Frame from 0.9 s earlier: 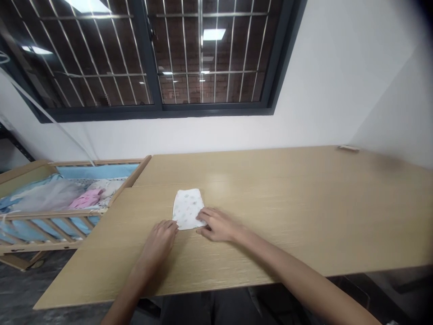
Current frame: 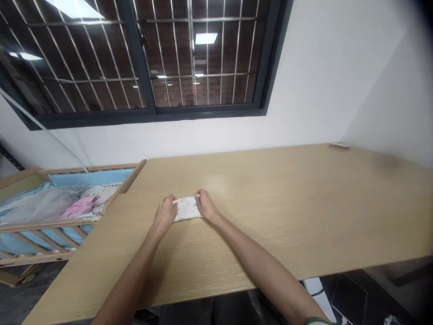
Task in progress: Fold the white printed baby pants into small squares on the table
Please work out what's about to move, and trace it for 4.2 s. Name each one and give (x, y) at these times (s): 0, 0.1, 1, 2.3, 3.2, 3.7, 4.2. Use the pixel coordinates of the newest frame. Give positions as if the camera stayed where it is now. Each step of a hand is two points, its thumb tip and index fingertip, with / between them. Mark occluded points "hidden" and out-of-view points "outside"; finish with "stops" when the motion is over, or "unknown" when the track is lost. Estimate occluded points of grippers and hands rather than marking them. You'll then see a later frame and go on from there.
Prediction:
left hand: (175, 200)/(176, 200) (175, 201)/(176, 199) (188, 209)/(180, 195) (182, 210)/(178, 207) (202, 221)/(196, 210) (182, 206)/(176, 210) (181, 215)/(177, 219)
right hand: (197, 194)/(195, 191) (197, 194)/(196, 191) (193, 205)/(193, 193) (190, 191)/(193, 189) (187, 199)/(182, 192) (198, 184)/(197, 179) (196, 204)/(196, 200)

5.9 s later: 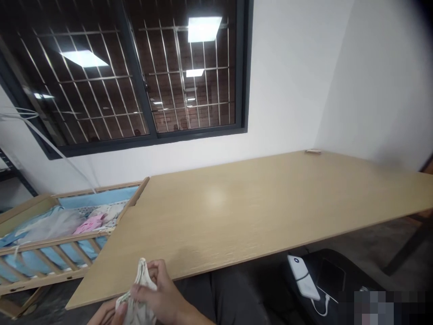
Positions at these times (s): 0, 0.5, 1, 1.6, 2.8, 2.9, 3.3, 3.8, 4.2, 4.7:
white printed baby pants: (139, 298) (131, 297) (179, 246) (203, 242) (202, 230) (203, 231) (203, 228) (192, 228) (190, 234) (186, 229)
right hand: (135, 289)/(145, 269) (175, 251)/(172, 246) (217, 201)/(206, 193) (215, 196)/(212, 196) (212, 190)/(212, 190) (212, 191)/(212, 190) (213, 192)/(213, 190) (194, 186)/(194, 182) (180, 198)/(179, 195) (164, 230)/(159, 221)

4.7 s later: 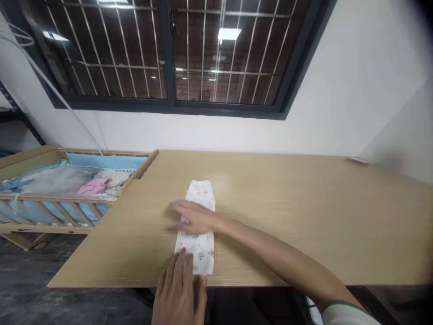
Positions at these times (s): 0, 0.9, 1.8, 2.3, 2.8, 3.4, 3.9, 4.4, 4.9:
white printed baby pants: (198, 226) (198, 226) (201, 230) (211, 218) (204, 208) (207, 209) (207, 209) (205, 208) (206, 200)
left hand: (196, 276)/(192, 255) (202, 287)/(201, 262) (173, 293)/(198, 278) (191, 227)/(197, 221) (196, 188)/(197, 188) (213, 242)/(206, 230) (212, 241)/(205, 223) (193, 232)/(197, 223) (192, 203)/(192, 205)
right hand: (172, 225)/(166, 210) (192, 193)/(189, 185) (218, 289)/(204, 271) (223, 222)/(210, 212) (212, 192)/(211, 189) (189, 232)/(178, 223) (195, 200)/(190, 191) (203, 209)/(203, 206) (214, 207)/(209, 206)

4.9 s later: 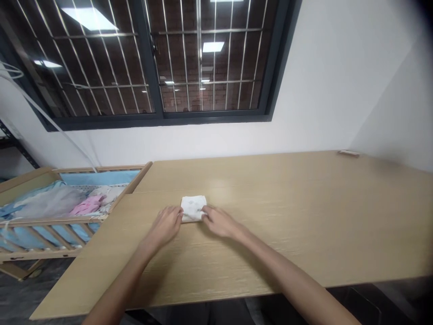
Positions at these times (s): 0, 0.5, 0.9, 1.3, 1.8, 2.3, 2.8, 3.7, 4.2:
white printed baby pants: (194, 209) (195, 204) (192, 202) (192, 202) (193, 204) (194, 200) (198, 208) stops
left hand: (180, 213)/(182, 215) (185, 196)/(185, 197) (199, 204)/(193, 190) (195, 207)/(187, 197) (196, 209)/(192, 200) (185, 200)/(187, 197) (189, 208)/(186, 203) (206, 225)/(203, 214) (206, 224)/(202, 212)
right hand: (203, 215)/(199, 214) (203, 195)/(203, 191) (192, 207)/(190, 192) (194, 207)/(194, 196) (199, 207)/(199, 193) (202, 198)/(199, 190) (197, 197)/(197, 190) (189, 208)/(184, 205) (192, 196)/(190, 191)

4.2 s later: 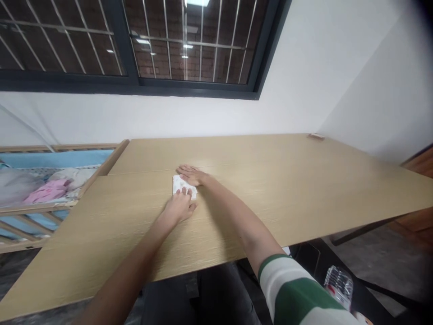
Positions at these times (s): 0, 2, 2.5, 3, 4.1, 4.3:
white printed baby pants: (184, 186) hidden outside (194, 232) (196, 209) (196, 208)

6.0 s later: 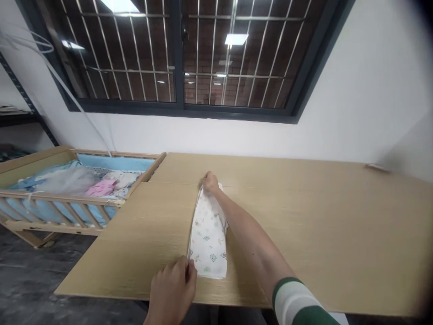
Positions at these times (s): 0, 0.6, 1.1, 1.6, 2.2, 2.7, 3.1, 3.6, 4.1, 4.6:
white printed baby pants: (208, 233) (209, 229) (209, 229) (209, 229) (216, 245) (218, 249) (221, 239) (212, 212) (214, 209) (214, 209)
left hand: (188, 262)/(187, 276) (219, 290)/(213, 266) (220, 298)/(217, 268) (211, 293)/(211, 267) (197, 320)/(211, 307) (201, 314)/(213, 301) (194, 294)/(205, 282) (204, 189)/(204, 191) (218, 244)/(209, 231) (214, 244)/(208, 229)
right hand: (205, 182)/(204, 178) (182, 240)/(171, 219) (197, 210)/(191, 198) (205, 197)/(199, 188) (238, 317)/(220, 298) (239, 312)/(224, 303) (240, 286)/(226, 278) (220, 192)/(219, 190) (203, 222)/(193, 210) (206, 204)/(199, 195)

